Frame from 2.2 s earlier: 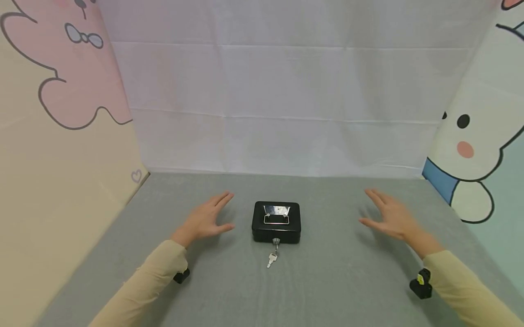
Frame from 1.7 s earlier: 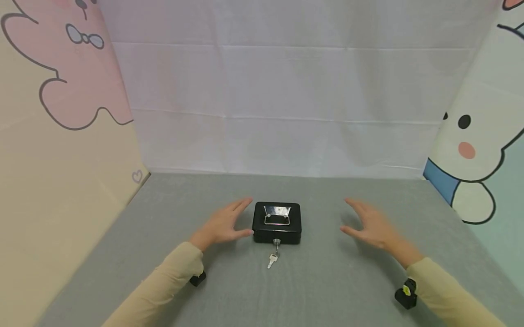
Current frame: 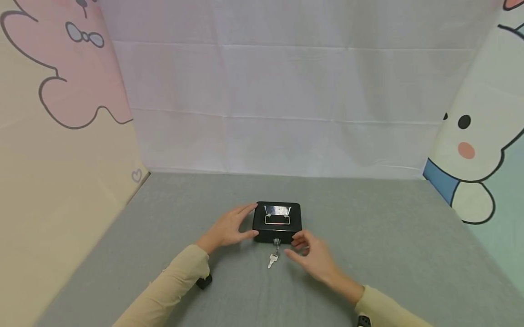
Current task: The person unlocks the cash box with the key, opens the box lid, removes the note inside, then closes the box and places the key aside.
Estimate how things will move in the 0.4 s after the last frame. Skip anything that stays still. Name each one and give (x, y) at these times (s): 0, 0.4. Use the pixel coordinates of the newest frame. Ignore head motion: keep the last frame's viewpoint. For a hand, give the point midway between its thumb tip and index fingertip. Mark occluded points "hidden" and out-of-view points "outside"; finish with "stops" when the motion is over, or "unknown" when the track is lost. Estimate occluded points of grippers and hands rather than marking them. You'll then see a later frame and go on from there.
right hand: (287, 245) (276, 249)

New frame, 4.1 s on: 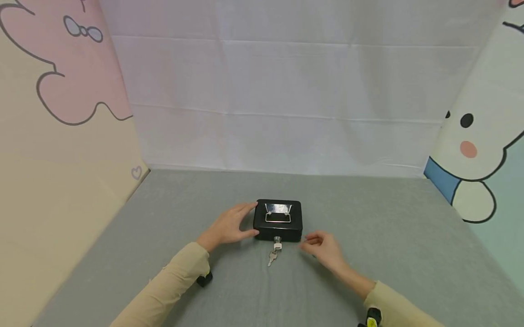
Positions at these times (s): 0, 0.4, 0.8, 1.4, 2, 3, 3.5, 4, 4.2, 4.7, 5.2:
left hand: (256, 217) (256, 217) (255, 218) (256, 218) (256, 216) (255, 210) (256, 208) (256, 204) (256, 202) (257, 193) (256, 188)
right hand: (301, 243) (305, 226) (297, 224) (297, 222) (297, 219) (298, 211) (300, 212) (300, 208) (300, 205) (301, 196) (301, 189)

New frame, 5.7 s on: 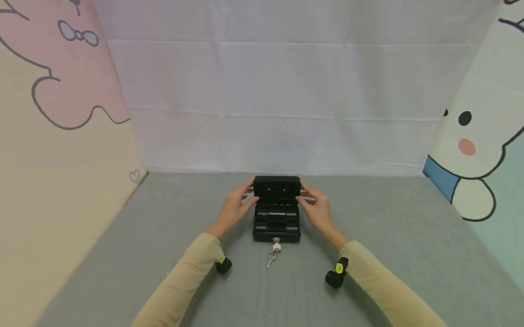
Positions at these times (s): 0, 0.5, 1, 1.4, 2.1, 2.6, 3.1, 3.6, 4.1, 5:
black coin tray: (277, 220) (277, 220) (277, 220) (277, 220) (277, 220) (275, 221) (276, 221) (275, 220) (277, 217) (323, 212)
left hand: (255, 188) (256, 188) (255, 193) (255, 202) (254, 221) stops
right hand: (297, 190) (297, 191) (299, 192) (299, 199) (284, 220) (279, 223) (278, 223) (278, 223) (281, 221) (326, 216)

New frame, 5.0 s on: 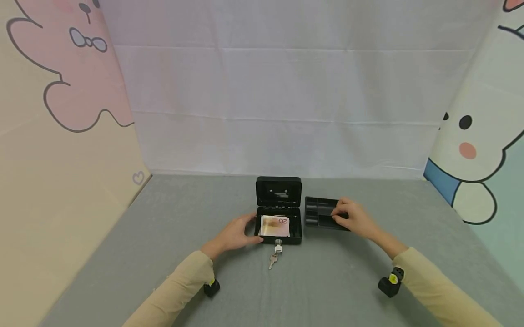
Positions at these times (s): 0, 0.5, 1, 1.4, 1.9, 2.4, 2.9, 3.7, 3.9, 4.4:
black coin tray: (327, 213) (342, 208) stops
right hand: (330, 218) (344, 214) (345, 213) (346, 213) (344, 210) (315, 214) (284, 219) (276, 221) (277, 220) (282, 217)

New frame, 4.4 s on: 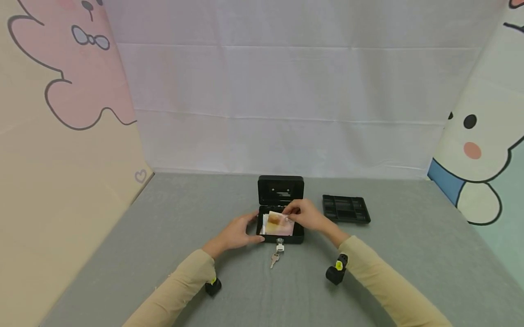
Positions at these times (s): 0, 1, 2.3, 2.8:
orange-pink 20 banknote: (280, 223) (297, 215) (325, 241) (323, 245)
right hand: (284, 216) (303, 207) (327, 228) (325, 232)

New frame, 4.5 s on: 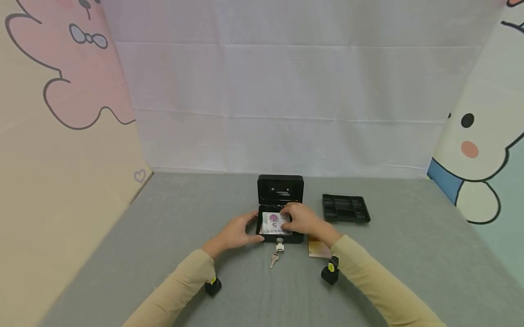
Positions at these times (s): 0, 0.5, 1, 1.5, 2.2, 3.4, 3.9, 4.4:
purple 5 banknote: (276, 223) (277, 223) (281, 223) (285, 219) (309, 218) (360, 244) (356, 245) (354, 246)
right hand: (279, 221) (282, 219) (287, 215) (292, 211) (317, 211) (364, 232) (357, 233) (354, 235)

